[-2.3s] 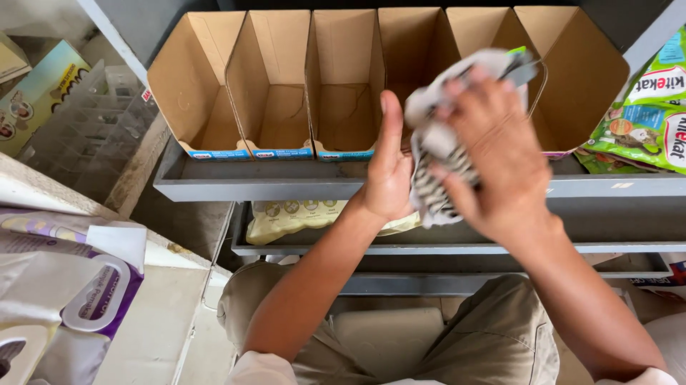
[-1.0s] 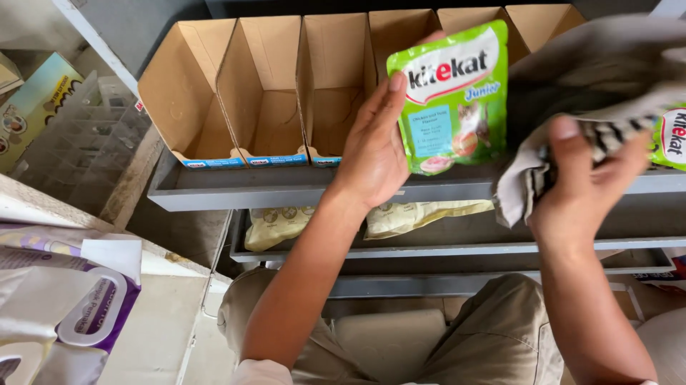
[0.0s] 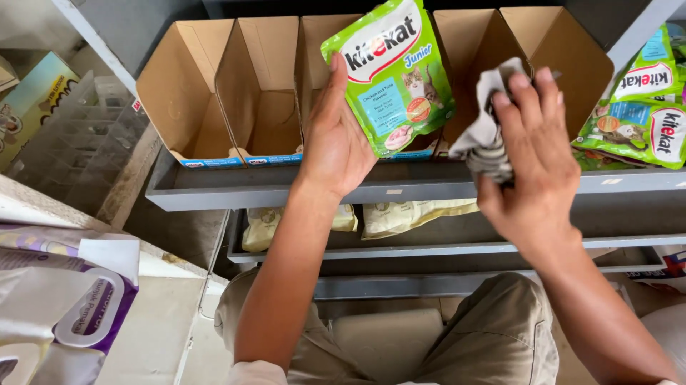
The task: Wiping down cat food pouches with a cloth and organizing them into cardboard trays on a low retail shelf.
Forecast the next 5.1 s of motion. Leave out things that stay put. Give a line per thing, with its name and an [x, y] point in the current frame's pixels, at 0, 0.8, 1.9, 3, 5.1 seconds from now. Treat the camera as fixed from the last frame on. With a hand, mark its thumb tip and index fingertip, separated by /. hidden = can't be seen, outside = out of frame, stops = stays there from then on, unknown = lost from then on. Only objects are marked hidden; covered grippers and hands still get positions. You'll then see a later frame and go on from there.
striped grey cloth: [488, 134] [476, 136] [451, 158] [446, 96] [383, 173]
green Kitekat cat food pouch: [389, 77] [399, 79] [405, 83] [355, 78] [402, 29]
left hand: [335, 62]/[393, 46] [343, 67]/[397, 53] [354, 73]/[399, 60] [295, 65]/[344, 47] [395, 27]/[387, 16]
right hand: [478, 168]/[484, 104] [478, 177]/[482, 115] [468, 166]/[447, 125] [414, 89]/[436, 93] [365, 189]/[373, 137]

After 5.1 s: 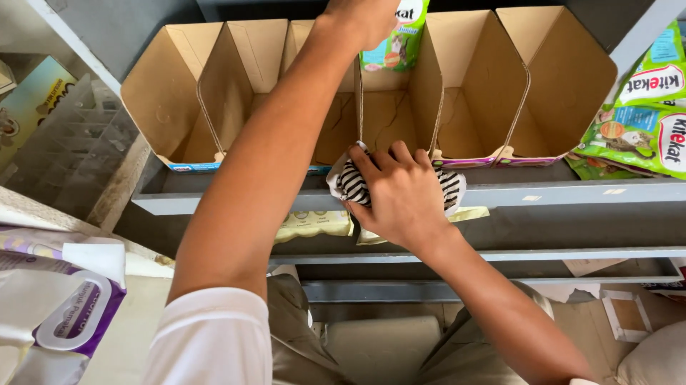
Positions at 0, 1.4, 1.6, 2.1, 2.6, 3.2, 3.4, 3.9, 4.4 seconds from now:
striped grey cloth: [370, 184] [380, 187] [378, 187] [434, 294] [420, 317] [410, 291] [415, 299] [420, 306] [414, 312]
green Kitekat cat food pouch: [394, 30] [383, 51] stops
left hand: [389, 27]/[381, 17] [314, 12]/[297, 36] [292, 27]/[294, 26] [291, 25]/[293, 4] [564, 63]/[575, 65] outside outside outside outside
right hand: [350, 200]/[358, 145] [352, 200]/[360, 146] [348, 198]/[357, 144] [401, 286]/[409, 237] [434, 290]/[405, 309] [415, 284]/[404, 290] [414, 282]/[400, 286] [412, 281]/[405, 289] [402, 287]/[400, 297]

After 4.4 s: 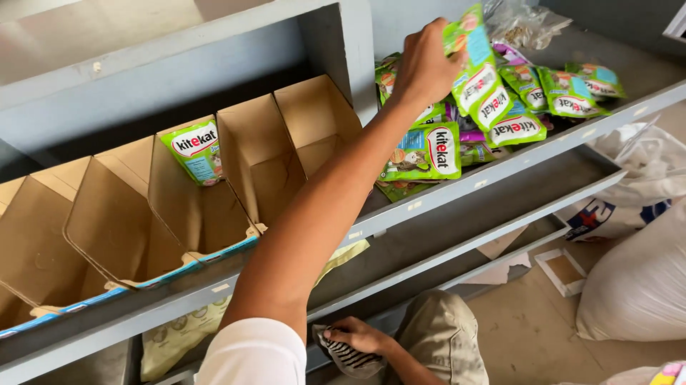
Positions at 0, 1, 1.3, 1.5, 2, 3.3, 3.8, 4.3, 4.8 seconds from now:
striped grey cloth: [348, 353] [356, 365] [346, 368] [330, 344] [152, 256] [154, 239] [138, 246] [141, 217] [126, 245]
green Kitekat cat food pouch: [471, 61] [151, 211] [120, 236] [130, 237] [135, 215] [100, 220] [94, 212] [86, 230] [62, 219]
left hand: [460, 57]/[453, 34] [167, 213]/[203, 173] [138, 222]/[181, 184] [147, 229]/[175, 184] [140, 240]/[172, 206] [99, 251]/[144, 211] [98, 244]/[138, 213] [86, 251]/[138, 198] [85, 248]/[126, 212]
right hand: [327, 333]/[334, 342] [346, 328]/[333, 349] [352, 318]/[325, 334] [354, 287]/[319, 293] [148, 309]/[127, 242] [147, 269]/[130, 214] [139, 281]/[116, 238] [141, 236]/[119, 190] [129, 276]/[107, 227]

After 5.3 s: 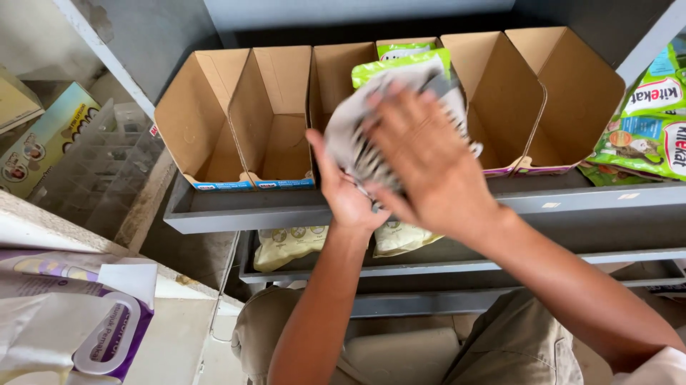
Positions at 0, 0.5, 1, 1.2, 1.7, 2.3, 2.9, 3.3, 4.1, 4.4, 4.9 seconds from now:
striped grey cloth: [381, 134] [396, 128] [383, 145] [378, 151] [401, 131] [401, 128] [386, 143] [397, 138] [384, 153] [381, 148] [390, 158]
green Kitekat cat food pouch: [402, 96] [370, 73] [420, 97] [404, 96] [378, 75] [373, 84] [419, 94] [375, 86] [417, 102] [414, 102] [406, 99]
left hand: [306, 143]/[379, 113] [309, 144]/[380, 116] [318, 143]/[384, 113] [313, 145]/[380, 122] [318, 146]/[389, 118] [315, 145]/[386, 111] [314, 145]/[386, 113] [315, 148]/[386, 116] [315, 146]/[389, 113] [327, 144]/[382, 113] [325, 146]/[386, 123]
right hand: [367, 182]/[365, 128] [380, 154]/[387, 100] [377, 172]/[375, 117] [375, 190]/[370, 134] [385, 158]/[394, 100] [389, 152]/[396, 96] [378, 167]/[379, 112] [383, 162]/[393, 101] [377, 168]/[378, 113] [377, 166]/[380, 109] [383, 176]/[389, 119]

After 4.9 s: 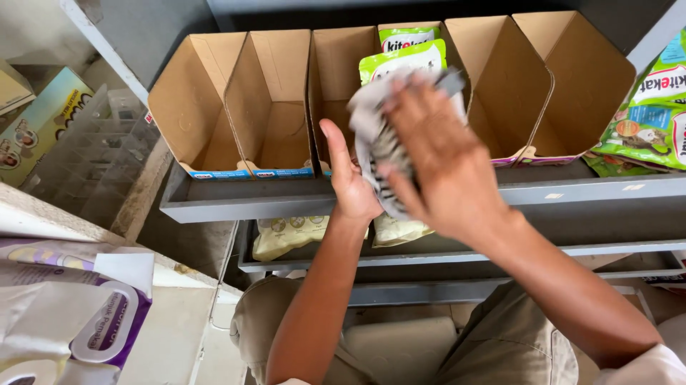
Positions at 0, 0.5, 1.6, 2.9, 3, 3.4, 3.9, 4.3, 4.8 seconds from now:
striped grey cloth: [388, 144] [396, 128] [376, 140] [385, 163] [405, 137] [405, 146] [401, 138] [397, 134] [384, 170]
green Kitekat cat food pouch: [405, 83] [368, 79] [419, 90] [401, 98] [394, 94] [399, 91] [398, 89] [384, 89] [392, 93]
left hand: [322, 133]/[384, 108] [326, 133]/[395, 104] [340, 140]/[384, 105] [315, 131]/[388, 114] [316, 130]/[393, 102] [316, 132]/[391, 107] [320, 130]/[403, 102] [305, 131]/[382, 98] [304, 128]/[378, 100]
right hand: [380, 163]/[388, 104] [390, 137]/[401, 81] [374, 170]/[377, 111] [392, 181]/[386, 125] [405, 150]/[410, 95] [402, 156]/[413, 100] [399, 147]/[405, 89] [396, 143]/[408, 77] [393, 186]/[387, 132]

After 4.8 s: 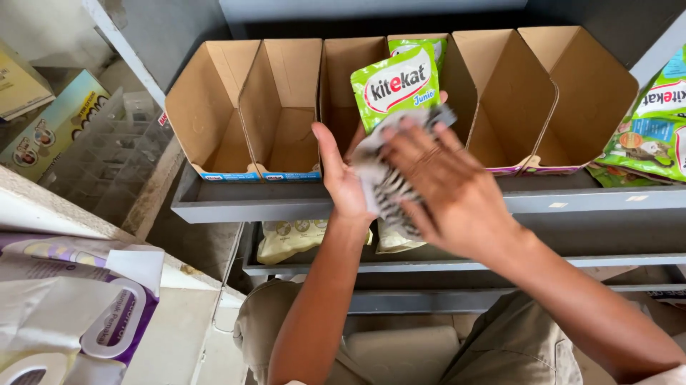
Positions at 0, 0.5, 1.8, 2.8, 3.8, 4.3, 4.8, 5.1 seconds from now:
striped grey cloth: [391, 176] [395, 189] [389, 181] [405, 170] [413, 168] [417, 164] [407, 187] [403, 190]
green Kitekat cat food pouch: [401, 103] [395, 106] [404, 105] [372, 105] [377, 104] [375, 106] [383, 107] [382, 107]
left hand: [315, 135]/[387, 109] [349, 124]/[398, 102] [335, 133]/[406, 115] [341, 123]/[373, 94] [344, 121]/[391, 80] [344, 121]/[385, 84] [345, 125]/[382, 94] [346, 119]/[388, 80]
right hand: [400, 192]/[395, 140] [403, 203]/[401, 148] [404, 195]/[393, 143] [411, 200]/[405, 144] [416, 213]/[408, 155] [423, 197]/[417, 141] [418, 217]/[403, 164] [418, 223]/[391, 176]

